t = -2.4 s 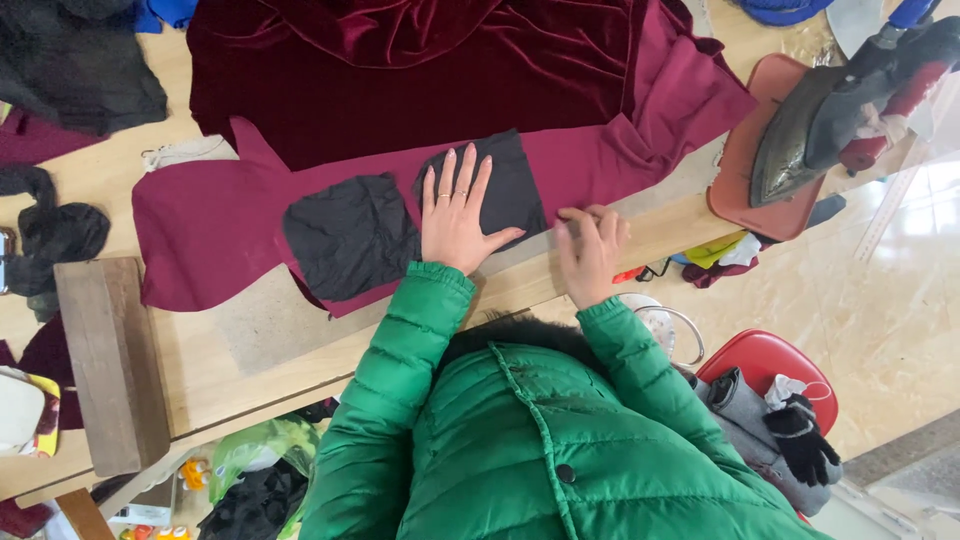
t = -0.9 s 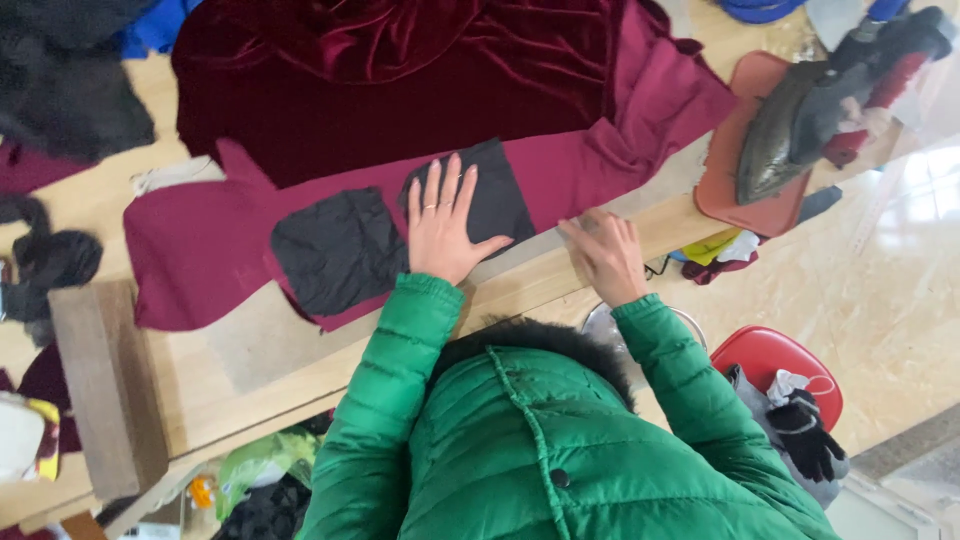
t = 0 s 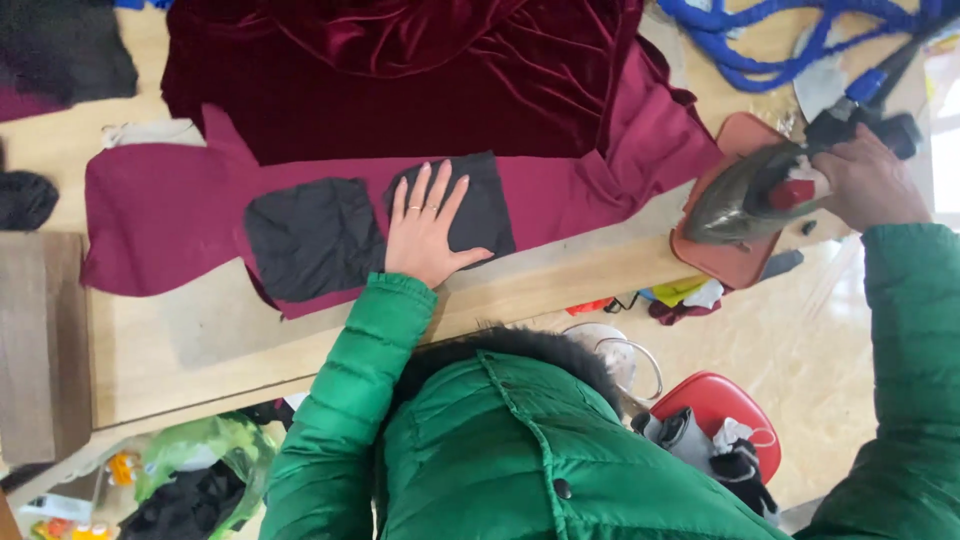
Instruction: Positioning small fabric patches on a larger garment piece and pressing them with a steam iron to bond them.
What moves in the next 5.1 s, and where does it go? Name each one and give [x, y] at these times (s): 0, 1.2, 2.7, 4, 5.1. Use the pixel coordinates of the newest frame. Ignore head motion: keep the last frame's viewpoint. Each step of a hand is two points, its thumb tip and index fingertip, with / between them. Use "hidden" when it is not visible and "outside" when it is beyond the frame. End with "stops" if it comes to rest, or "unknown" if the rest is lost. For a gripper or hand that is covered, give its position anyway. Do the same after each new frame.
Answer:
steam iron with red handle: [780, 187] [545, 205] [559, 214] [500, 193] [506, 181]
left hand: [490, 251]/[465, 176] [490, 263]/[451, 174] [464, 240]/[420, 185] [463, 251]/[410, 212] [456, 261]/[406, 207]
right hand: [800, 198]/[813, 170] [537, 219]/[518, 169] [553, 223]/[532, 170] [486, 200]/[465, 150] [487, 187]/[474, 132]

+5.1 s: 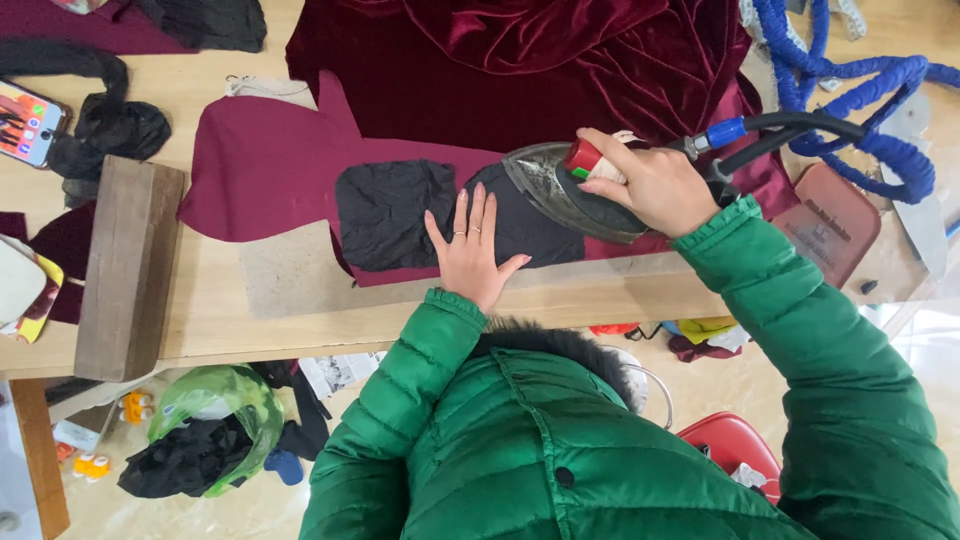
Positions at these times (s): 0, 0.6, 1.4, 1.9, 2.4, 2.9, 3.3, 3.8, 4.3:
steam iron with red handle: [594, 187] [593, 194] [551, 186] stops
left hand: [526, 256]/[492, 196] [526, 260]/[477, 190] [525, 262]/[468, 189] [552, 289]/[563, 255] [570, 274]/[570, 265] [555, 294]/[564, 272] [570, 305]/[574, 254] [577, 305]/[584, 254] [576, 317]/[574, 266]
right hand: [585, 189]/[583, 134] [583, 209]/[569, 155] [528, 196]/[525, 138] [522, 186]/[519, 131] [567, 210]/[564, 176] [568, 288]/[578, 251] [575, 290]/[591, 254] [538, 189]/[556, 127] [515, 181]/[539, 131]

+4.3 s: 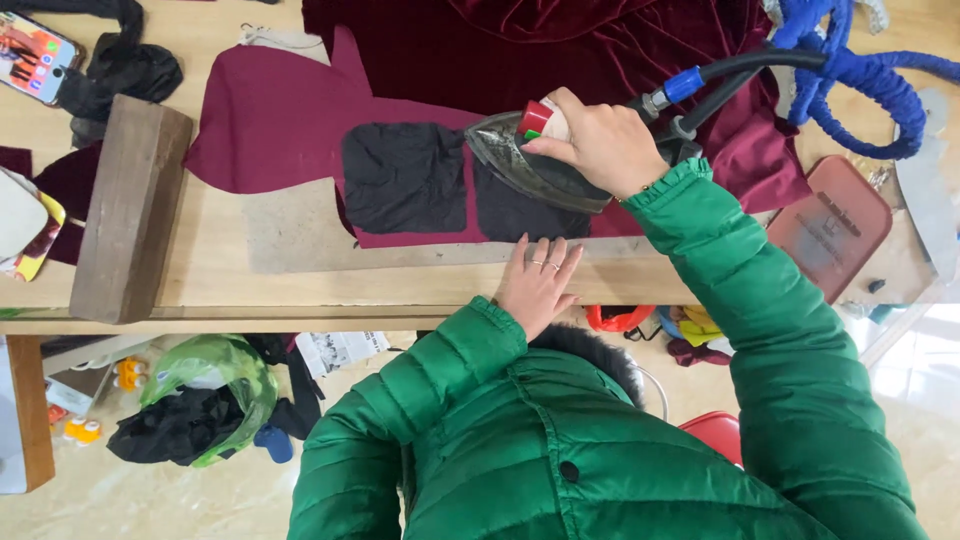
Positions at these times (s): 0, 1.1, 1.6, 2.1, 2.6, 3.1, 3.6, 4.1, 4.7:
steam iron with red handle: [558, 156] [576, 200] [558, 179] [553, 173] [556, 175] [555, 174] [552, 176] [566, 176] [536, 192]
wrinkled black fabric patch: [403, 179] [403, 179] [403, 179] [403, 179] [404, 175] [368, 171] [302, 186] stops
left hand: [578, 297]/[579, 245] [520, 285]/[523, 253] [516, 291]/[518, 256] [516, 282]/[517, 256] [452, 220]/[434, 204] [324, 195]/[327, 199] [510, 273]/[509, 225] [510, 288]/[511, 246] [500, 281]/[506, 257]
right hand: [526, 148]/[553, 99] [554, 218]/[560, 167] [530, 189]/[554, 140] [531, 181]/[531, 119] [638, 232]/[639, 158] [574, 200]/[582, 141] [526, 192]/[552, 141] [555, 205]/[565, 158] [513, 233]/[525, 174]

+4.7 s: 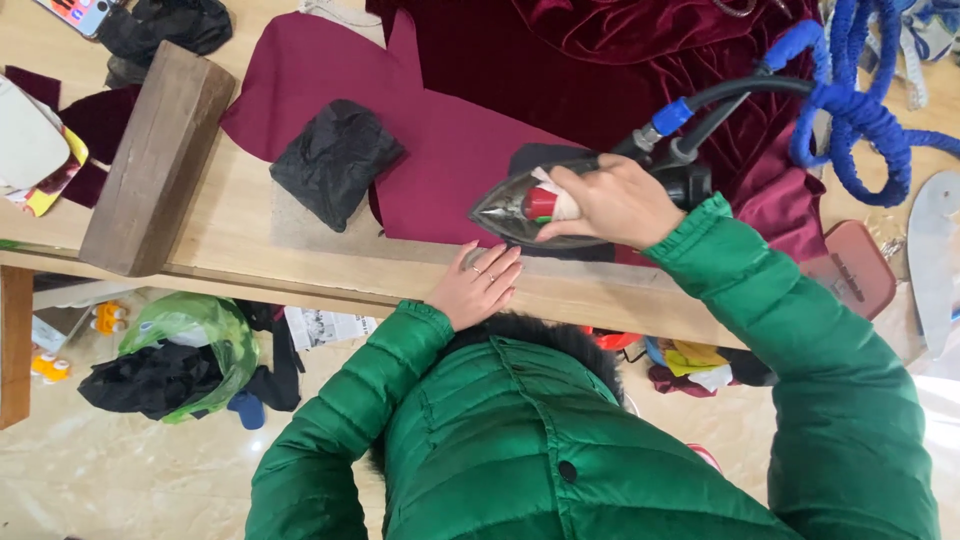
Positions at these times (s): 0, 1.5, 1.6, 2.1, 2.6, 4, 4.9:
steam iron with red handle: [567, 207] [601, 236] [595, 234] [561, 194] [573, 173] [589, 181] [618, 223]
left hand: [514, 287]/[523, 265] [511, 292]/[516, 282] [512, 292]/[516, 282] [514, 290]/[515, 280] [523, 304]/[527, 250] [523, 277]/[532, 251] [361, 178]/[360, 171]
right hand: [540, 244]/[561, 188] [578, 282]/[597, 227] [568, 274]/[593, 223] [522, 224]/[557, 174] [541, 187]/[575, 137] [551, 197]/[592, 156] [600, 253]/[630, 206]

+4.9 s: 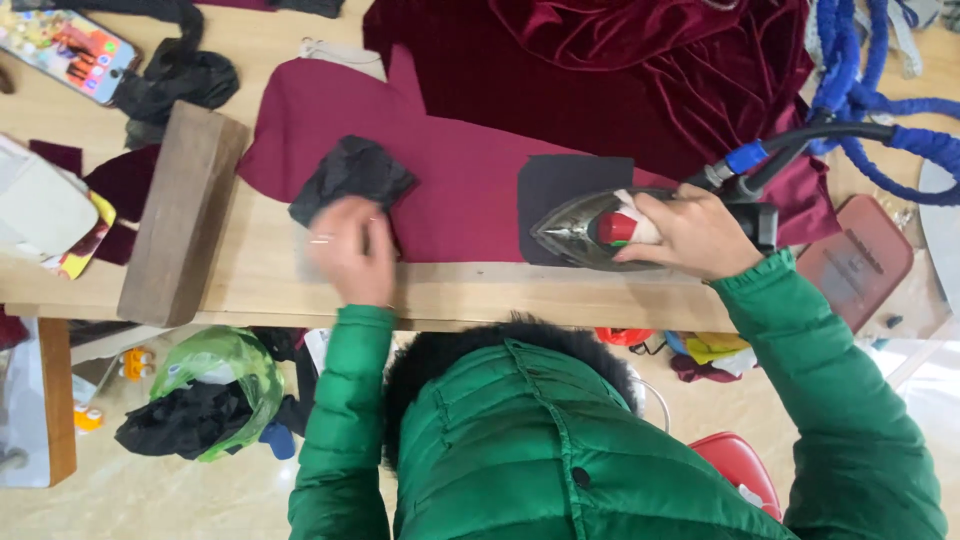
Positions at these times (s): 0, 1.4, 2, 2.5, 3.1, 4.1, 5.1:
wrinkled black fabric patch: [353, 185] [457, 235] [447, 196] stops
left hand: [377, 214]/[375, 207] [424, 215]/[416, 204] [403, 162]/[389, 154] [408, 161]/[388, 124] [449, 235]/[441, 169] [473, 219]/[454, 176] [470, 242]/[447, 155]
right hand: [616, 261]/[640, 212] [493, 203]/[512, 169] [508, 155]/[506, 130] [447, 241]/[446, 212] [458, 301]/[462, 254] [464, 301]/[465, 262] [466, 194]/[500, 148]

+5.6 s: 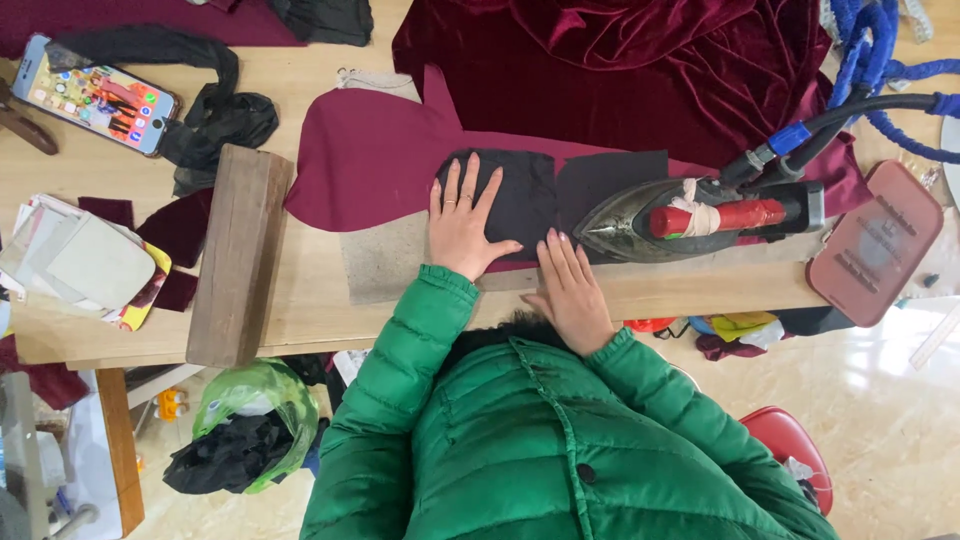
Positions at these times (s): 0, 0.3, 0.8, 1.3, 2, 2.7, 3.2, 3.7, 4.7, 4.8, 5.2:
steam iron with red handle: [677, 219] [677, 219] [672, 224] [669, 217] [596, 215] [612, 219] [650, 250] [669, 223] [649, 197] [648, 197] [643, 188]
left hand: [517, 250]/[499, 170] [519, 253]/[502, 171] [519, 257]/[501, 173] [519, 258]/[500, 172] [520, 256]/[491, 169] [517, 254]/[474, 167] [462, 242]/[424, 198] [549, 268]/[548, 218] [555, 248]/[545, 202] [558, 255]/[551, 206] [545, 273]/[535, 224]
right hand: [520, 298]/[537, 245] [546, 322]/[552, 274] [673, 238]/[684, 205] [666, 216]/[689, 189] [603, 209]/[613, 180] [623, 221]/[634, 188] [655, 252]/[683, 218] [664, 239]/[698, 186] [625, 211]/[669, 169] [624, 208]/[668, 168] [626, 188]/[672, 152]

